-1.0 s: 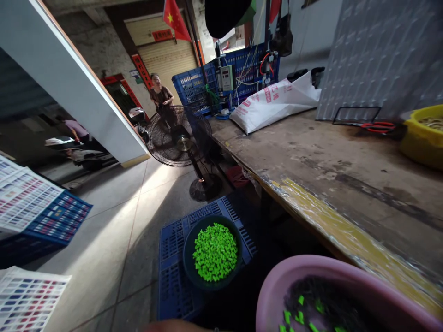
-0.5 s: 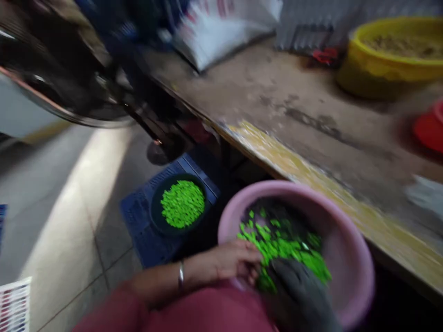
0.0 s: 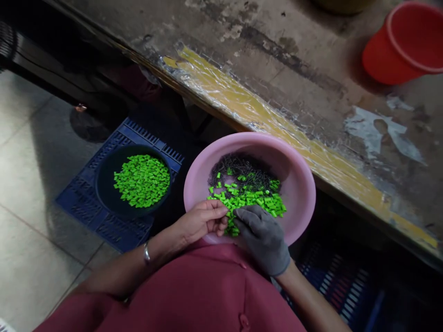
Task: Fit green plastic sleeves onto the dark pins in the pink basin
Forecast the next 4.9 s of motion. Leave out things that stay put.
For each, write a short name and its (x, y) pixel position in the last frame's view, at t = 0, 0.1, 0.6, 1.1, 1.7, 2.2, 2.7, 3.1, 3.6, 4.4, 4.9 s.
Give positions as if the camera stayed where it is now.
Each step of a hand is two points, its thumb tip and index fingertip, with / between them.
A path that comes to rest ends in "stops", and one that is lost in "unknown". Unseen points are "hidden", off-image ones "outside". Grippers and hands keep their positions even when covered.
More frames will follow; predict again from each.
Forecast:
green plastic sleeve: (228, 214) (229, 215) (227, 216) (234, 226) (229, 227) hidden hidden hidden hidden hidden hidden
left hand: (230, 210)/(223, 213) (230, 211)/(224, 214) (231, 216)/(225, 218) (234, 225)/(234, 228) (228, 227)/(224, 230) (211, 215)/(211, 214) (139, 179)/(137, 174) (205, 200)/(209, 201) (216, 195)/(215, 200) (221, 204)/(222, 208) (225, 204)/(228, 207)
right hand: (238, 218)/(232, 213) (238, 218)/(231, 213) (234, 222)/(231, 221) (234, 229)/(237, 231) (225, 228)/(226, 232) (224, 213)/(229, 225) (229, 194)/(226, 195) (210, 208)/(210, 210) (210, 218)/(209, 220) (240, 208)/(239, 207) (243, 217)/(238, 217)

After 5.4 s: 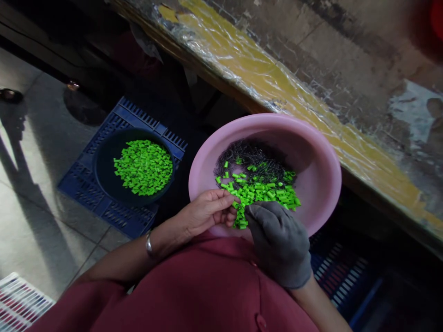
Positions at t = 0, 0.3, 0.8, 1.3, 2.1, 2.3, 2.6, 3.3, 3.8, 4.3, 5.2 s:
green plastic sleeve: (235, 204) (236, 204) (242, 208) (242, 203) (240, 217) (228, 222) hidden hidden hidden hidden hidden
left hand: (236, 197)/(236, 204) (238, 197)/(237, 203) (241, 202)/(241, 205) (241, 199)/(240, 203) (239, 216)/(242, 217) (222, 222)/(229, 222) (141, 187)/(138, 173) (225, 176)/(230, 181) (223, 188)/(224, 193) (223, 187)/(225, 191) (239, 192)/(233, 200)
right hand: (252, 212)/(247, 212) (250, 214)/(244, 211) (247, 210)/(246, 216) (246, 208)/(243, 205) (242, 212)/(244, 221) (226, 219)/(232, 224) (224, 188)/(221, 188) (220, 181)/(219, 186) (249, 197)/(246, 198) (248, 201)/(246, 204) (253, 210)/(249, 208)

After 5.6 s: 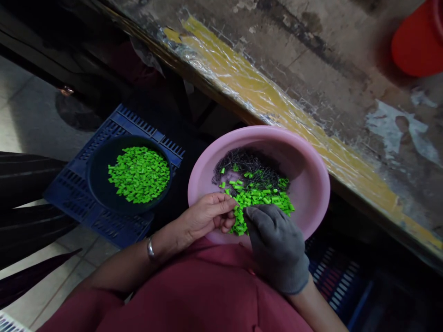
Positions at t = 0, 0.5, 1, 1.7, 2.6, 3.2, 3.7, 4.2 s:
green plastic sleeve: (236, 207) (242, 211) (246, 230) (241, 218) hidden hidden hidden hidden
left hand: (240, 202)/(233, 209) (244, 207)/(239, 209) (250, 226)/(243, 227) (241, 214)/(236, 218) (161, 190)/(167, 183) (227, 207)/(233, 211) (234, 205)/(238, 204) (237, 217)/(235, 207)
right hand: (248, 216)/(244, 214) (247, 215)/(245, 218) (240, 232)/(252, 239) (247, 220)/(244, 223) (245, 189)/(242, 190) (245, 195)/(244, 196) (250, 205)/(249, 206) (254, 213)/(248, 213)

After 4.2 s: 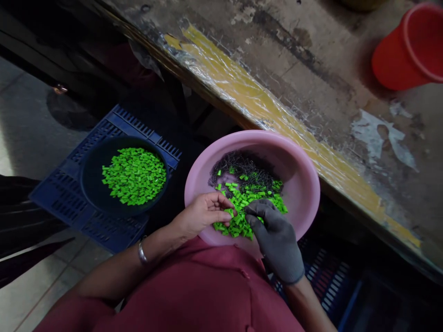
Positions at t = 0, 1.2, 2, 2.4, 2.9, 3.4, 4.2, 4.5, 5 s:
green plastic sleeve: (230, 213) (232, 207) (226, 208) (229, 210) (229, 211) (232, 211) (233, 204) (226, 202) (229, 211)
left hand: (233, 217)/(231, 208) (232, 206)/(230, 207) (227, 209)/(232, 200) (229, 209)/(231, 207) (232, 208)/(231, 209) (232, 206)/(231, 207) (232, 198)/(230, 202) (227, 194)/(224, 203) (231, 206)/(227, 208)
right hand: (249, 214)/(244, 213) (241, 210)/(234, 203) (245, 210)/(240, 211) (242, 211)/(238, 212) (240, 215)/(236, 216) (241, 213)/(239, 215) (239, 206)/(234, 206) (235, 208)/(230, 205) (235, 213)/(231, 213)

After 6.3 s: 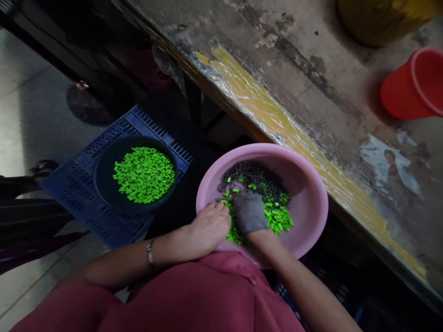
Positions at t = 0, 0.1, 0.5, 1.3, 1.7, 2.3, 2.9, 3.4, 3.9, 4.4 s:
green plastic sleeve: hidden hidden hidden (239, 212) (240, 214) (242, 216) (239, 213) (237, 218) (242, 229) hidden
right hand: (238, 199)/(235, 202) (237, 199)/(235, 201) (242, 199)/(238, 199) (257, 216)/(250, 217) (253, 218)/(246, 217) (249, 216)/(245, 219) (253, 218)/(242, 214) (247, 225)/(240, 221) (244, 230)/(246, 241) (237, 202)/(233, 200)

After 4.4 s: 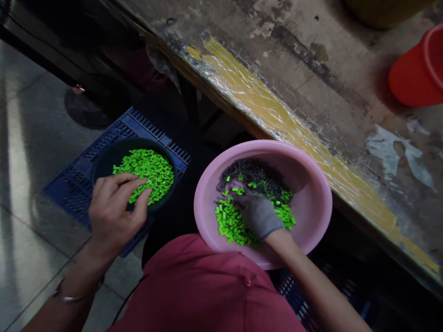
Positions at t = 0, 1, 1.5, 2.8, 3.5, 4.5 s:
green plastic sleeve: hidden hidden (244, 213) (248, 224) (244, 219) (220, 247)
left hand: (151, 194)/(151, 185) (224, 216)/(226, 220) (242, 216)/(246, 212) (250, 221)/(245, 225) (248, 214)/(244, 222) (218, 232)/(224, 238)
right hand: (238, 201)/(233, 200) (245, 203)/(239, 201) (255, 218)/(250, 214) (257, 222)/(253, 220) (256, 228)/(248, 225) (226, 244)/(236, 248)

